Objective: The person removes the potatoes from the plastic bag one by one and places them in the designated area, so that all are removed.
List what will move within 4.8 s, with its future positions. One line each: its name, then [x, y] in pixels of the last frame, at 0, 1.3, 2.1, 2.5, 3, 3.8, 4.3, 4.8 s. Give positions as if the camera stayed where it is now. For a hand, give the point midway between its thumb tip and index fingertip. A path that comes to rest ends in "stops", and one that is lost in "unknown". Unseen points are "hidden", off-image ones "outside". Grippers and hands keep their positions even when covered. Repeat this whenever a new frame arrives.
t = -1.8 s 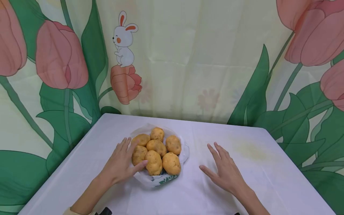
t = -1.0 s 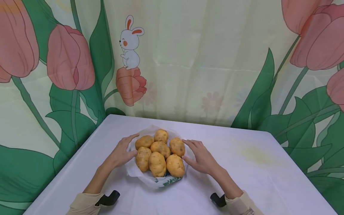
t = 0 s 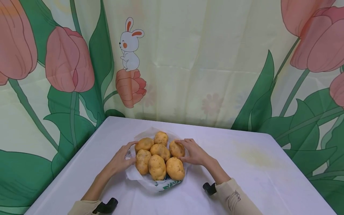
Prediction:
small brownish potato: [177, 149] [187, 145] [199, 147] stops
right hand: [179, 151] [190, 148] [201, 149] [203, 149] [202, 148] [191, 152] [182, 161] [176, 169]

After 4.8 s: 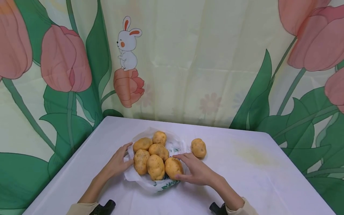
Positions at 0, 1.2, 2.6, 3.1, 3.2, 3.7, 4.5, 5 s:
round golden potato: [174, 168] [176, 166] [199, 144] [206, 142] [207, 142] [212, 142] [215, 147] [214, 149]
right hand: [175, 168] [178, 168] [202, 147] [209, 144] [209, 144] [214, 144] [217, 148] [216, 150]

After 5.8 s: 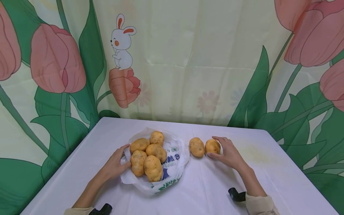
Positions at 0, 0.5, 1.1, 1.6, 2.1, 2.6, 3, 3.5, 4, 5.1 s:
large oblong yellow potato: [153, 168] [153, 168] [153, 168] [153, 168] [153, 168] [153, 168] [153, 168] [153, 168] [156, 165] [181, 151]
right hand: [212, 146] [204, 147] [187, 149] [171, 156] [159, 165] [151, 169] [151, 169] [151, 169] [155, 165] [180, 151]

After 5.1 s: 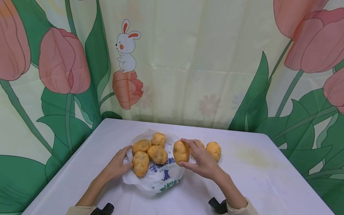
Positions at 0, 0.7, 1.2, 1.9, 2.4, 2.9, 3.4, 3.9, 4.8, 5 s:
large oblong yellow potato: [182, 153] [194, 152] [203, 151] [217, 149] [226, 149] [231, 151] [231, 153] [230, 153] [227, 151] [227, 151]
right hand: [181, 153] [194, 152] [204, 150] [218, 149] [228, 149] [232, 151] [231, 152] [230, 151] [230, 152] [227, 151]

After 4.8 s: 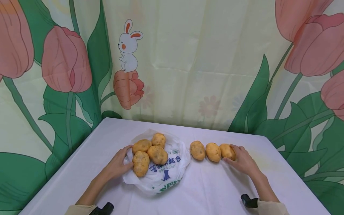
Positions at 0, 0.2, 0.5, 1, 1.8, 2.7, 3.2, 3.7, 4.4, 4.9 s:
right hand: [230, 154] [227, 153] [222, 150] [211, 148] [188, 151] [169, 155] [165, 155] [160, 155] stops

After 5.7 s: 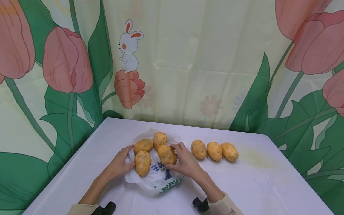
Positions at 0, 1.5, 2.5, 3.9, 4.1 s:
potato with dark patches: [167, 156] [187, 159] [196, 164] stops
right hand: [169, 157] [190, 161] [199, 167] [195, 165] [191, 163]

